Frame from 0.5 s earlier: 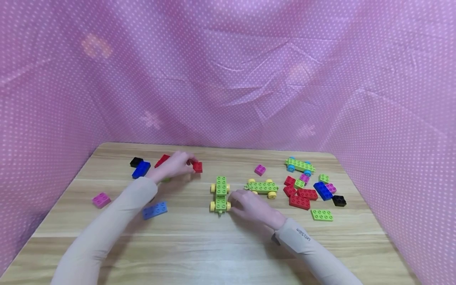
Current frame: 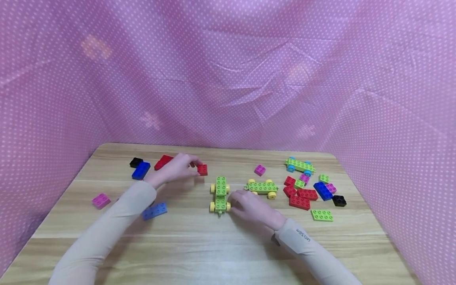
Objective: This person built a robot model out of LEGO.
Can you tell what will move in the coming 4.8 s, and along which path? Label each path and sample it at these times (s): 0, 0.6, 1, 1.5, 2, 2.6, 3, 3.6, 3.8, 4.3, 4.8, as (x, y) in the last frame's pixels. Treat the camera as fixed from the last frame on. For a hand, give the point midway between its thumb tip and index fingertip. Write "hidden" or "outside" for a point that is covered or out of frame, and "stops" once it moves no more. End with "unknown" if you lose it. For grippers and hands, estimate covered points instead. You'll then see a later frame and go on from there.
small red square brick: (202, 169) (210, 172) (215, 173) (219, 176) (221, 178) (220, 178) (220, 177) (219, 175) (219, 174) (220, 176) (221, 178)
left hand: (199, 170) (205, 172) (210, 174) (215, 176) (216, 178) stops

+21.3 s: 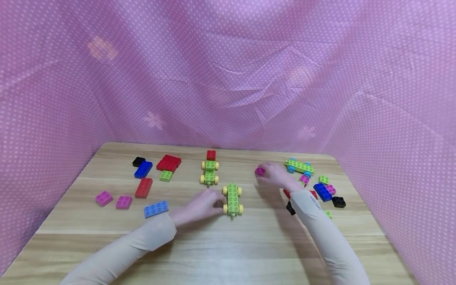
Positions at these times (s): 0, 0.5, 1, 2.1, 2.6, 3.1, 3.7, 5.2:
small pink square brick: (260, 172) (261, 175) (259, 181) (254, 186) (248, 187) (242, 189) (237, 190) (234, 191)
right hand: (255, 174) (255, 177) (255, 182) (251, 186) (244, 187) (237, 190) (233, 190) (229, 192)

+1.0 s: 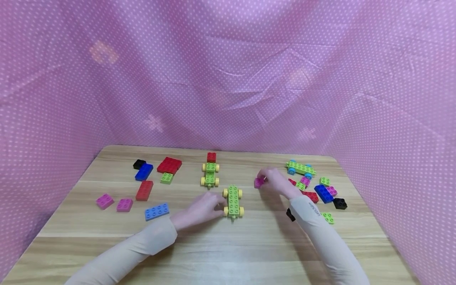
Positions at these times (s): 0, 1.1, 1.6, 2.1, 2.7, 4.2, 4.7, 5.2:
small pink square brick: (259, 183) (254, 188) (249, 188) (242, 191) (237, 192) stops
right hand: (256, 184) (252, 187) (245, 189) (238, 192) (234, 192) (230, 194) stops

